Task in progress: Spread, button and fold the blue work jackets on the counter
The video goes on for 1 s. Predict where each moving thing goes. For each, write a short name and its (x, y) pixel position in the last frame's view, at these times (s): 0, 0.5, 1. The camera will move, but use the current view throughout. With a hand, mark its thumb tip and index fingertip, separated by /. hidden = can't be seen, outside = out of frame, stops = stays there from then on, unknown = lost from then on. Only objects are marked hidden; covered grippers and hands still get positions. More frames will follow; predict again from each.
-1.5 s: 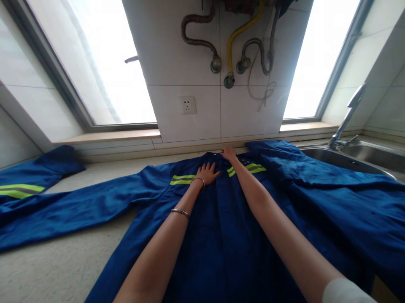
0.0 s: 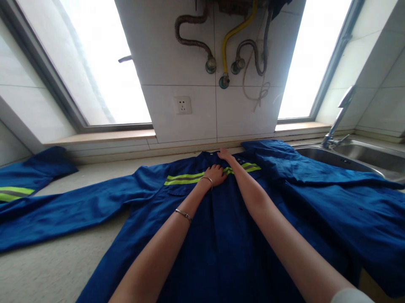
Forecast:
left hand: (226, 174)/(224, 171) (226, 174)/(225, 168) (205, 167)/(203, 162)
right hand: (220, 151)/(219, 149) (221, 137)/(218, 135) (215, 162)/(224, 157)

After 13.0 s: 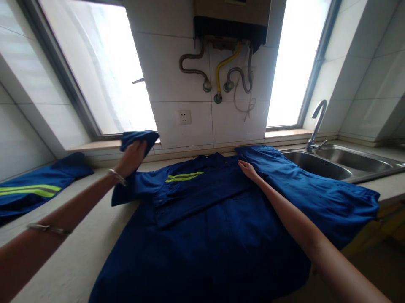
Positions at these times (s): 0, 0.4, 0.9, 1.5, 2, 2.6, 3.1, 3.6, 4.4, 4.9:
left hand: (153, 145)/(155, 144) (186, 204)/(200, 184) (157, 196)/(155, 175) (149, 192)/(156, 180) (149, 192)/(153, 186) (143, 195)/(150, 190) unknown
right hand: (239, 162)/(238, 160) (243, 159)/(237, 166) (227, 176)/(227, 176) (240, 174)/(240, 174) (242, 176)/(244, 177) (251, 182)/(243, 170) (238, 176)/(241, 175) (234, 173)/(235, 168) (221, 187)/(218, 173) (225, 179)/(221, 172)

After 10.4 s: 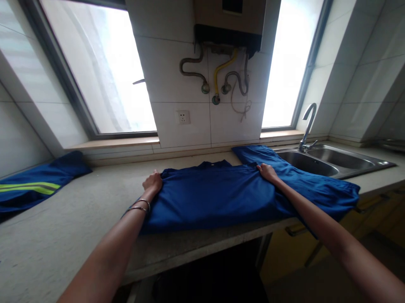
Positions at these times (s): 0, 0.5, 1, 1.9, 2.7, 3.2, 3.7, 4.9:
blue work jacket with reflective stripes: (209, 197) (209, 197) (208, 197) (207, 199) (203, 223) stops
left hand: (159, 173)/(158, 174) (160, 174)/(158, 178) (159, 175)/(158, 179) (160, 176)/(158, 174) (176, 183)/(174, 184) (192, 171)/(190, 175) unknown

